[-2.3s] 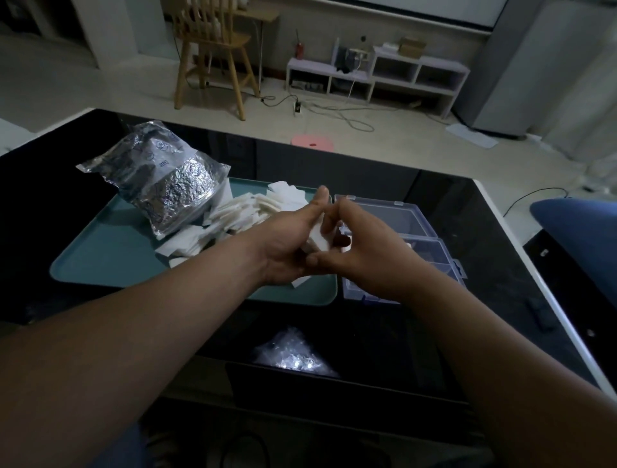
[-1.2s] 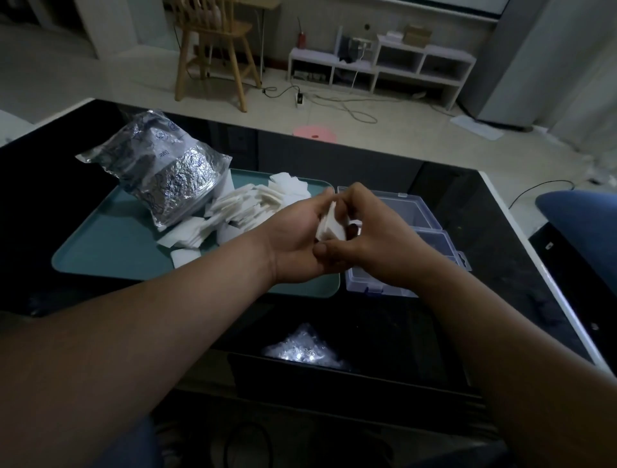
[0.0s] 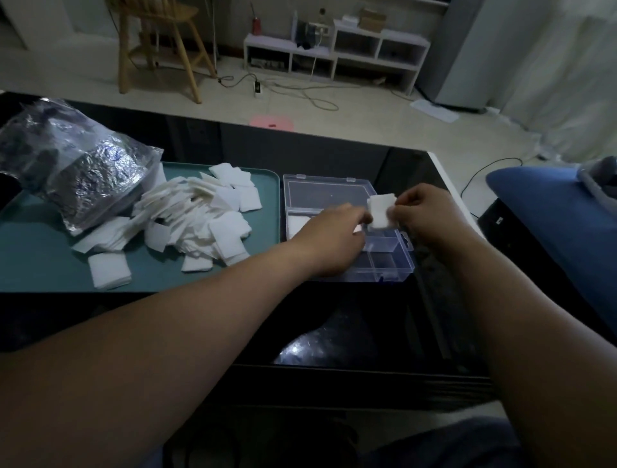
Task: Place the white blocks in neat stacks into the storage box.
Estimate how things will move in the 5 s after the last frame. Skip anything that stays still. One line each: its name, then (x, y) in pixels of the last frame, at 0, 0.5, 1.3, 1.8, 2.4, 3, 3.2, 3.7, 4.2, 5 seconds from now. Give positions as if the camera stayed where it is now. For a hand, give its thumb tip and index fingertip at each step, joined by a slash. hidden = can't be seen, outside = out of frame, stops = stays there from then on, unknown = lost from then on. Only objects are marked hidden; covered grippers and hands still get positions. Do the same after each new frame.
stack of white square pads: (381, 210) (373, 229) (372, 237) (367, 235) (360, 233) stops
stack of white square pads: hidden hidden hidden hidden hidden (198, 200) (157, 209) (133, 200) (148, 220) (67, 179)
left hand: (361, 229)/(370, 218) (363, 243)/(365, 220) (367, 252)/(372, 232) (304, 192)/(319, 186) (133, 201)/(147, 192) (184, 191)/(191, 185) (167, 183)/(183, 180) (131, 199)/(152, 172) (157, 183)/(163, 196) (76, 145)/(72, 139)
right hand: (390, 209)/(395, 205) (382, 220)/(382, 217) (379, 222)/(376, 221) (336, 195)/(323, 198) (204, 268)/(231, 235) (207, 202)/(219, 216) (157, 204)/(150, 204) (223, 231)/(215, 215) (231, 159)/(232, 162) (75, 270)/(118, 251)

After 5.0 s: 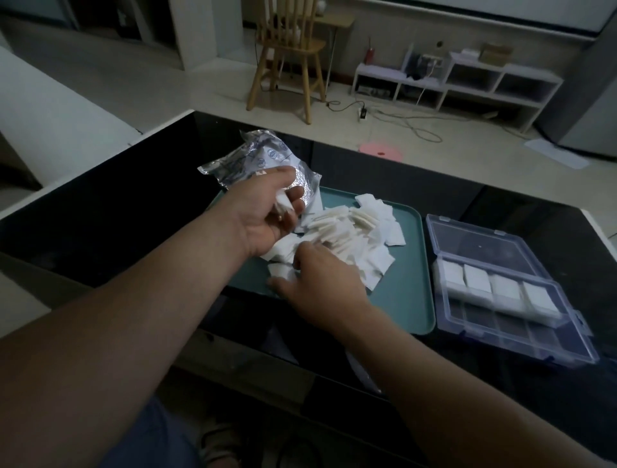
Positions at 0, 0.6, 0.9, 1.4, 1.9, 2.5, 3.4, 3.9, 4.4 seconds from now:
stack of white square pads: (283, 202) (312, 219) (324, 228) (347, 245) (350, 252) (346, 246) (326, 240) (327, 243) (343, 251)
left hand: (298, 176)/(296, 171) (340, 200)/(337, 200) (361, 215)/(370, 226) (354, 209)/(387, 231) (359, 209)/(384, 234) (363, 218)/(373, 221) (348, 222)/(346, 222) (346, 226)/(348, 225) (363, 232)/(364, 229)
right hand: (270, 277)/(298, 266) (357, 227)/(364, 232) (348, 233)/(353, 238) (329, 269)/(354, 245) (335, 277)/(361, 250) (373, 224)/(383, 224) (391, 235)/(376, 237) (358, 286)/(369, 255) (420, 251)/(413, 255)

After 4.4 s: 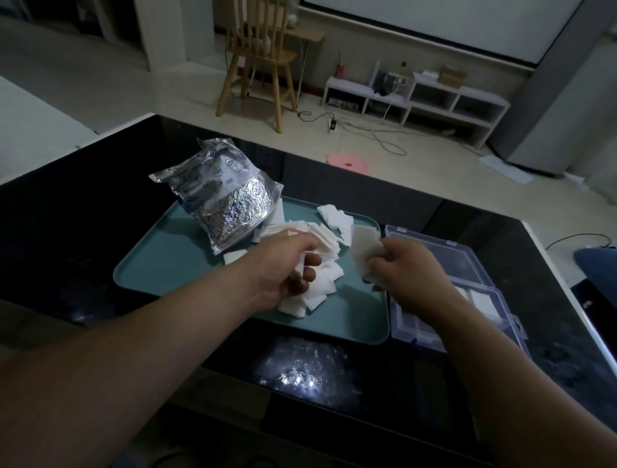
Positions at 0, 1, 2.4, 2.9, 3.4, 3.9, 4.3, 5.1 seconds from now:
stack of white square pads: (300, 262) (335, 237) (340, 263) (337, 262) (362, 281) (395, 289) (428, 285) (414, 316)
left hand: (319, 243)/(321, 241) (343, 240)/(351, 220) (361, 269)/(359, 254) (343, 227)/(357, 238) (369, 237)/(397, 266) (392, 270)/(409, 269) (412, 275)/(418, 260) (410, 311)/(416, 291)
right hand: (375, 262)/(368, 266) (357, 259)/(360, 266) (365, 277)/(357, 280) (342, 260)/(348, 265) (343, 299)/(372, 277) (404, 271)/(410, 287) (434, 285)/(440, 286) (416, 317)/(421, 326)

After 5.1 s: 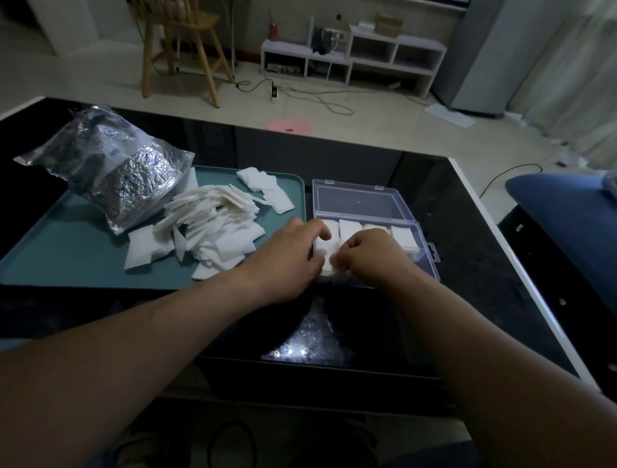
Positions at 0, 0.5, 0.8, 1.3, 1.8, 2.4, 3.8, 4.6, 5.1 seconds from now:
stack of white square pads: (328, 259) (332, 266) (325, 266) (314, 266) (300, 266) stops
stack of white square pads: hidden hidden hidden hidden (268, 197) (260, 184) (231, 243) (197, 204) (188, 210)
left hand: (324, 254)/(329, 235) (332, 258)/(324, 258) (262, 222)/(268, 217) (201, 200)/(206, 194) (207, 207)/(216, 199) (222, 199)/(224, 188) (237, 192)/(260, 229) (209, 175)/(213, 184) (203, 191)/(206, 190)
right hand: (335, 260)/(341, 268) (338, 247)/(343, 254) (282, 216)/(287, 223) (230, 208)/(237, 185) (258, 206)/(266, 193) (271, 177)/(272, 190) (242, 227)/(242, 222) (284, 171)/(280, 180) (239, 203)/(248, 214)

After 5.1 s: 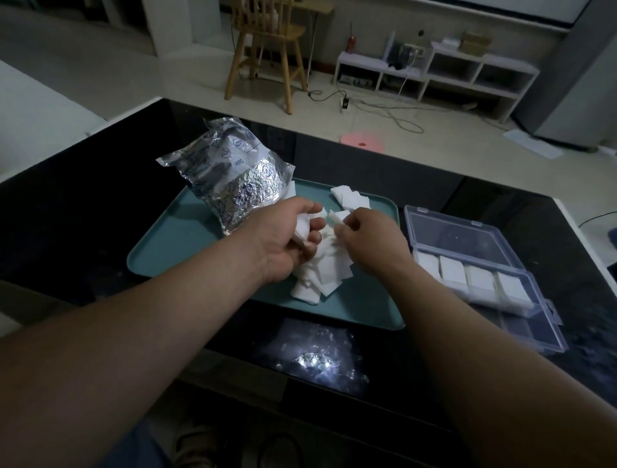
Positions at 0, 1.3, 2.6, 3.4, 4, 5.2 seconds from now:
stack of white square pads: (302, 228) (335, 240) (299, 224) (323, 237) (368, 256) (473, 300)
left hand: (319, 211)/(322, 210) (354, 210)/(353, 217) (308, 209)/(317, 200) (341, 209)/(348, 213) (378, 217)/(403, 241) (448, 300)/(441, 301)
right hand: (341, 224)/(347, 236) (377, 228)/(377, 246) (359, 240)/(351, 220) (359, 220)/(364, 231) (355, 282)/(380, 256) (482, 309)/(496, 311)

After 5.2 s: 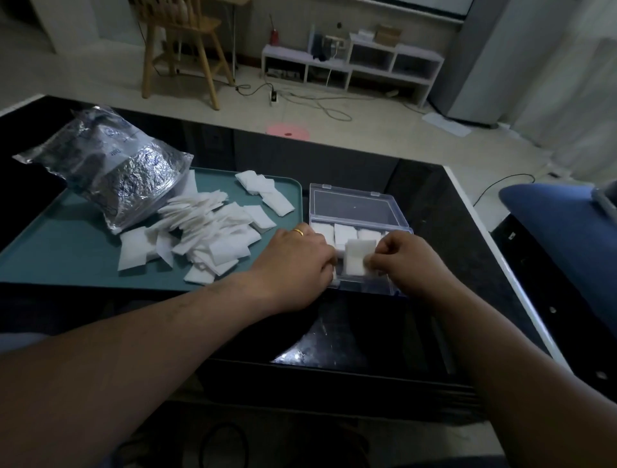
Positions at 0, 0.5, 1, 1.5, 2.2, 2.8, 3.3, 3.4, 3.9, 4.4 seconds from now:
stack of white square pads: (359, 258) (351, 270) (346, 263) (346, 263) (346, 263) (346, 263) (346, 263) (346, 263) hidden hidden
stack of white square pads: hidden hidden hidden hidden (215, 208) (211, 202) (208, 187) (203, 190) (174, 219) (175, 231)
left hand: (331, 260)/(330, 263) (342, 262)/(345, 256) (272, 220)/(277, 217) (176, 217)/(183, 195) (194, 220)/(203, 216) (182, 222)/(187, 224) (207, 162)/(213, 179) (204, 168)/(208, 177) (178, 205)/(184, 189) (179, 207)/(187, 200)
right hand: (366, 265)/(378, 264) (356, 268)/(365, 274) (306, 210)/(316, 230) (237, 221)/(223, 197) (216, 216)/(217, 202) (226, 204)/(232, 218) (217, 193)/(222, 207) (198, 196)/(212, 213) (240, 211)/(224, 185) (240, 200)/(231, 201)

